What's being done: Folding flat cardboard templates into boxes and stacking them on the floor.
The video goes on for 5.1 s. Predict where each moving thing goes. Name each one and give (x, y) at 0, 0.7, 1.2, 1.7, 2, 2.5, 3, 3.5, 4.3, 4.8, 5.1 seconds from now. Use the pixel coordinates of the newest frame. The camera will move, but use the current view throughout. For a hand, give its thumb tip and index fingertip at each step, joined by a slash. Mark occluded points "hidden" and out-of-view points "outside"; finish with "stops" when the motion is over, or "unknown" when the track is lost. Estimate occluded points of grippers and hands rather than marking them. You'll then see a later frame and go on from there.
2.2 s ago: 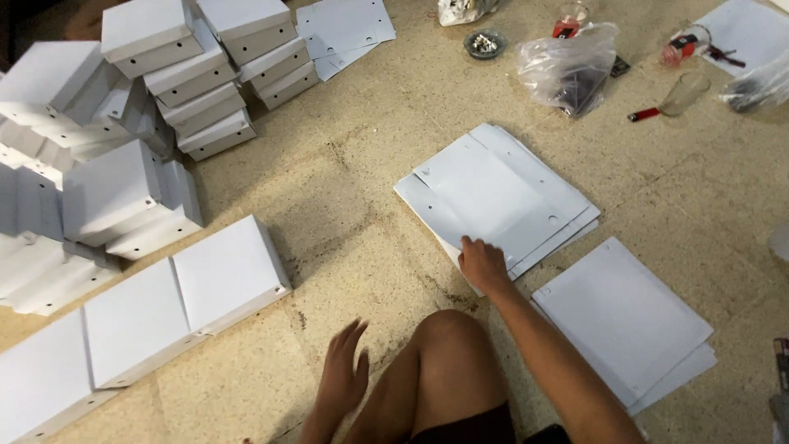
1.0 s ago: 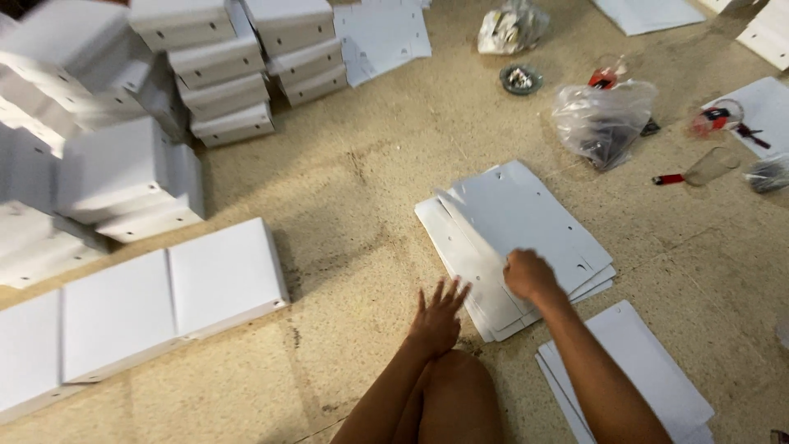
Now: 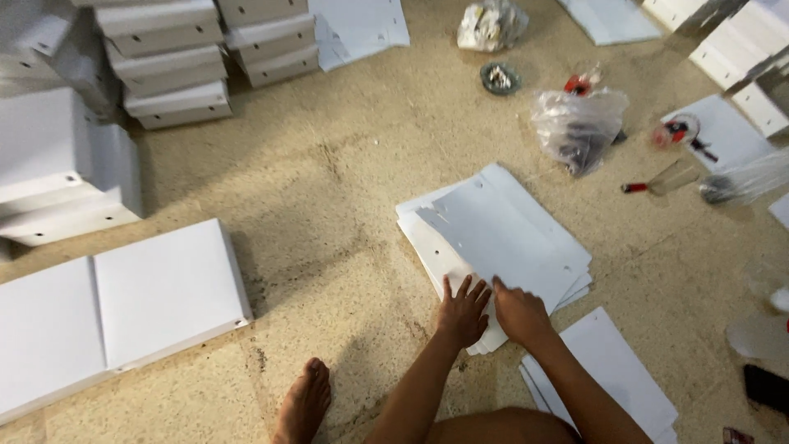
large white cardboard box template: (503, 242) (517, 150) (434, 426) outside outside outside outside outside outside outside outside
left hand: (485, 318)/(487, 292) (386, 349)/(368, 313) outside outside outside outside outside outside outside outside outside
right hand: (503, 299)/(498, 282) (528, 220)/(531, 201) (535, 442)/(539, 412) (404, 411)/(438, 339) (393, 436)/(396, 384) outside/(420, 440) outside/(401, 428) outside/(396, 427) outside/(350, 426) outside/(331, 442) outside

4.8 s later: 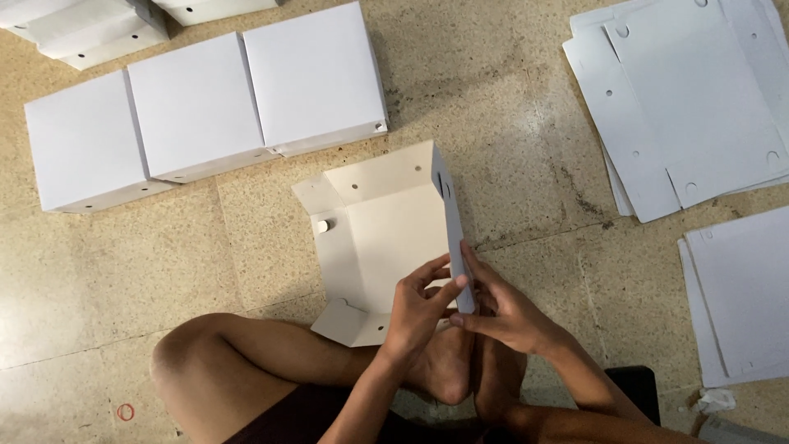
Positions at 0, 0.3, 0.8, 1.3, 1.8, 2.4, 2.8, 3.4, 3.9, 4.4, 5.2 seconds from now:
large white cardboard box template: (388, 244) (379, 250) (371, 247) (371, 246) (372, 246) (365, 252) (408, 272) (413, 294) (410, 298) (411, 299) (405, 294)
left hand: (465, 281)/(451, 259) (464, 311)/(454, 275) (438, 291)/(447, 291) (440, 301)/(442, 284) (440, 299)/(443, 281) (435, 297)/(437, 282) (447, 330)/(462, 331) (429, 259)/(433, 249) (455, 271)/(454, 258) (446, 262)/(451, 254) (436, 253)/(445, 239)
right hand: (448, 319)/(460, 239) (455, 325)/(456, 258) (459, 292)/(459, 290) (450, 303)/(455, 297) (450, 295)/(451, 293) (441, 304)/(435, 297) (454, 257)/(467, 206) (471, 261)/(479, 257) (468, 261)/(472, 262) (466, 265)/(468, 264) (465, 282)/(447, 244)

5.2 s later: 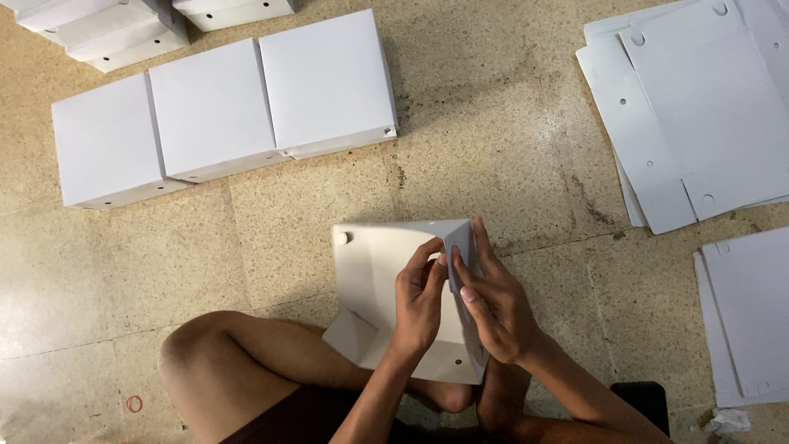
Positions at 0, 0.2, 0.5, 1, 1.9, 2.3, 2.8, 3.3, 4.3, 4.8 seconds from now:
large white cardboard box template: (407, 300) (394, 295) (374, 300) (422, 287) (418, 352) (420, 267) (382, 264) (377, 268) stops
left hand: (438, 259)/(448, 245) (463, 269)/(460, 236) (464, 324)/(457, 281) (394, 318)/(398, 296) (341, 274)/(326, 270) (384, 272)/(366, 237) (457, 314)/(454, 303) (454, 323)/(456, 300) (446, 313)/(455, 303) (440, 299)/(447, 285)
right hand: (466, 289)/(449, 251) (473, 302)/(463, 244) (502, 285)/(486, 235) (502, 291)/(488, 279) (481, 288)/(476, 251) (516, 278)/(501, 253) (470, 302)/(462, 299) (455, 312)/(459, 309) (461, 316)/(455, 304) (458, 306)/(462, 298)

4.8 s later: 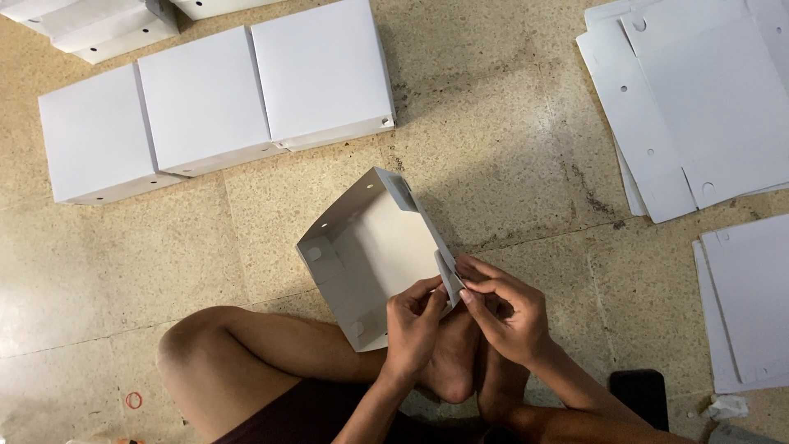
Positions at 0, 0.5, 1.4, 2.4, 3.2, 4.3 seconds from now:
large white cardboard box template: (380, 259) (379, 257) (417, 295) (417, 296) (414, 296) (394, 246)
left hand: (445, 292)/(452, 278) (447, 287)/(454, 275) (443, 250)/(444, 230) (450, 249)/(456, 241) (456, 247)/(455, 235) (373, 323)/(373, 307)
right hand: (463, 299)/(468, 291) (464, 305)/(454, 294) (461, 283)/(474, 235) (469, 253)/(473, 251) (465, 274)/(462, 255) (467, 305)/(467, 295)

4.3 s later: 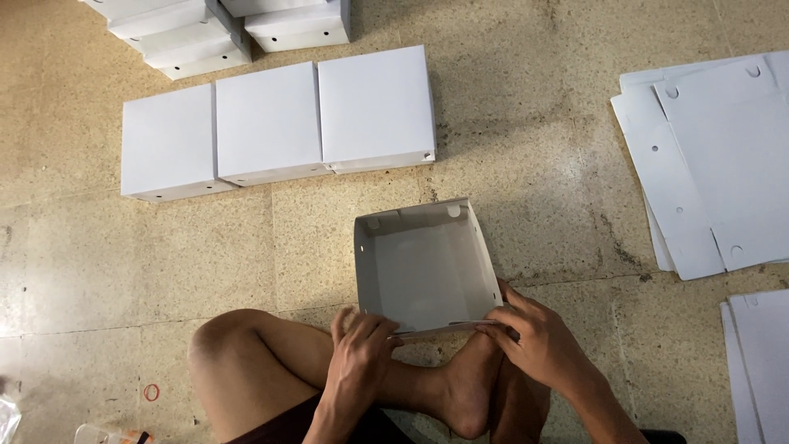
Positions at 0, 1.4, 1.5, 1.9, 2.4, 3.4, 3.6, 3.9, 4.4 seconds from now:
large white cardboard box template: (424, 271) (309, 237) (321, 220) stops
small white cardboard lid template: (764, 364) (764, 364) (764, 364) (764, 364) outside outside outside outside outside
left hand: (396, 342)/(399, 326) (354, 307)/(343, 301) (467, 312)/(458, 308) (618, 315)/(646, 298) (754, 307)/(781, 318) (742, 364)/outside (737, 367)/(788, 360) (741, 370)/outside (442, 288)/(440, 257)
right hand: (489, 338)/(490, 328) (652, 332)/(662, 291) (719, 365)/(733, 328) (782, 378)/outside outside outside outside outside (754, 267)/(752, 263)

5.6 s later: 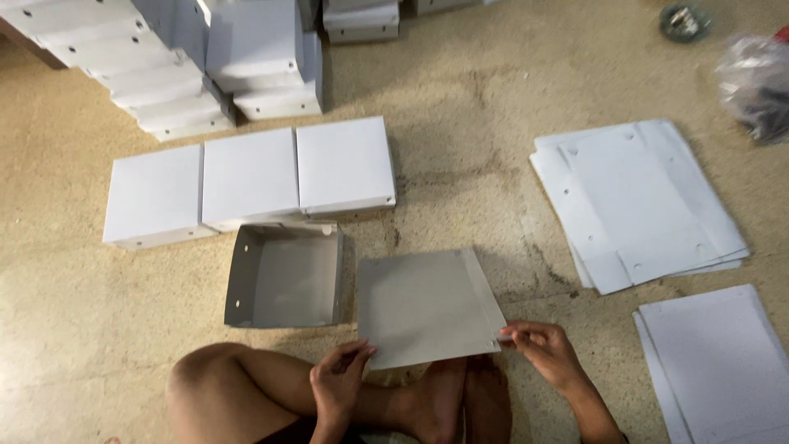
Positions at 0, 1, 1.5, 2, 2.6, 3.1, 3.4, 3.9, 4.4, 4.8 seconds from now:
small white cardboard lid template: (427, 307) (433, 282) (439, 276) (423, 284) (419, 284) (412, 287) (414, 289) (438, 326) stops
left hand: (371, 355)/(366, 347) (414, 357)/(410, 335) (474, 351)/(479, 331) (465, 354)/(468, 329) (464, 358)/(467, 333) (462, 349)/(464, 335) (462, 355)/(466, 345) (458, 311)/(459, 310) (460, 286)/(461, 286) (471, 297)/(468, 294)
right hand: (513, 338)/(505, 334) (509, 290)/(508, 275) (478, 328)/(464, 316) (479, 346)/(477, 343) (471, 351)/(471, 348) (469, 352)/(470, 345) (469, 356)/(466, 350) (484, 307)/(488, 292) (478, 312)/(482, 295) (481, 292)/(482, 289)

